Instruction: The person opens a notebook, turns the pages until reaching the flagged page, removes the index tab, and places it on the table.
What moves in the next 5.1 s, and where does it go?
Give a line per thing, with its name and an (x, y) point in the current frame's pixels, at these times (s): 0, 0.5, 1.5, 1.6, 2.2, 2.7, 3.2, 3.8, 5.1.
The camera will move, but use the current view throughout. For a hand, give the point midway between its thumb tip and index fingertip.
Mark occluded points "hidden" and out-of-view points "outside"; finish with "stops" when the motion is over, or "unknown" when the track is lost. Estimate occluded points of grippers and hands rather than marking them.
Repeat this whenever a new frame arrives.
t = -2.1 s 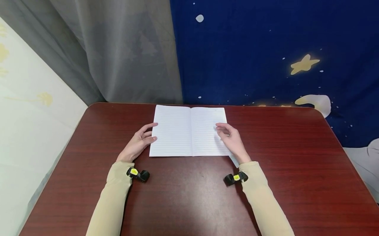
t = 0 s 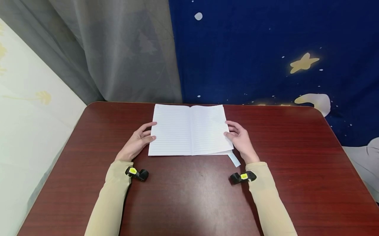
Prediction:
right hand: (220, 128) (222, 122) (186, 123) (182, 124) (168, 126) (161, 129) (179, 127) (203, 128) (217, 134)

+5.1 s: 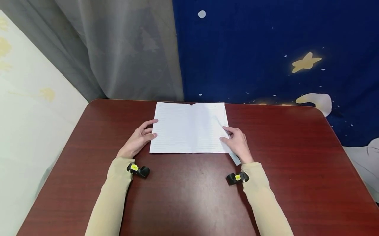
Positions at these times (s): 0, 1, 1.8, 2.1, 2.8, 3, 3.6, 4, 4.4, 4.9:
right hand: (218, 133) (220, 120) (200, 119) (191, 120) (171, 125) (167, 126) (161, 130) (165, 132) (179, 134) (205, 135)

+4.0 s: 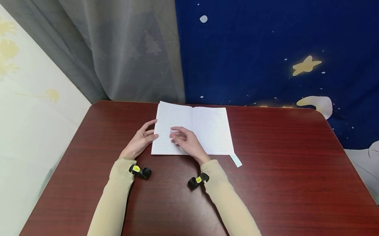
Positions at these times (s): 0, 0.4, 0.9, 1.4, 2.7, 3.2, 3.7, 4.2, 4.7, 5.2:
right hand: (167, 133) (181, 135) (206, 137) (219, 138) (224, 129) (222, 122) (211, 122) (188, 127) (170, 128) (162, 130)

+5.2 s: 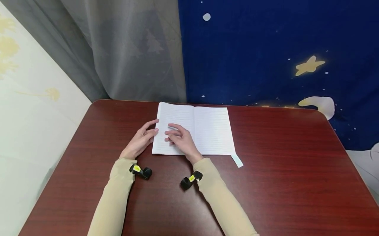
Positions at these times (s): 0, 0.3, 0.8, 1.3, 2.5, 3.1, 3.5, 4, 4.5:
right hand: (163, 130) (164, 130) (177, 129) (200, 127) (223, 132) (221, 133) (224, 130) (226, 123) (216, 122)

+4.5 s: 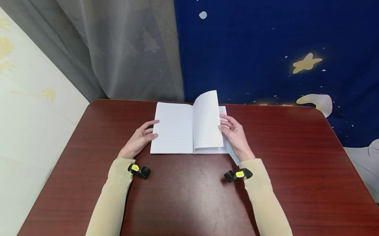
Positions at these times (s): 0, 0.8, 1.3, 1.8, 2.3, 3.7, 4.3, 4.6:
right hand: (214, 120) (179, 122) (163, 126) (159, 131) (166, 132) (223, 135) (228, 146) (229, 152)

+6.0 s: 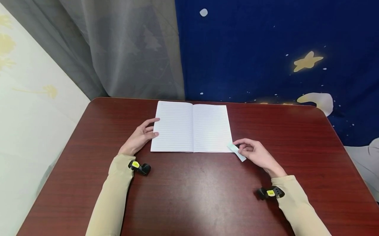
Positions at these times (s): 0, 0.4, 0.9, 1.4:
light blue index tab: (237, 152) (243, 148) (256, 141) (263, 137)
right hand: (232, 149) (239, 145) (252, 138) (258, 134)

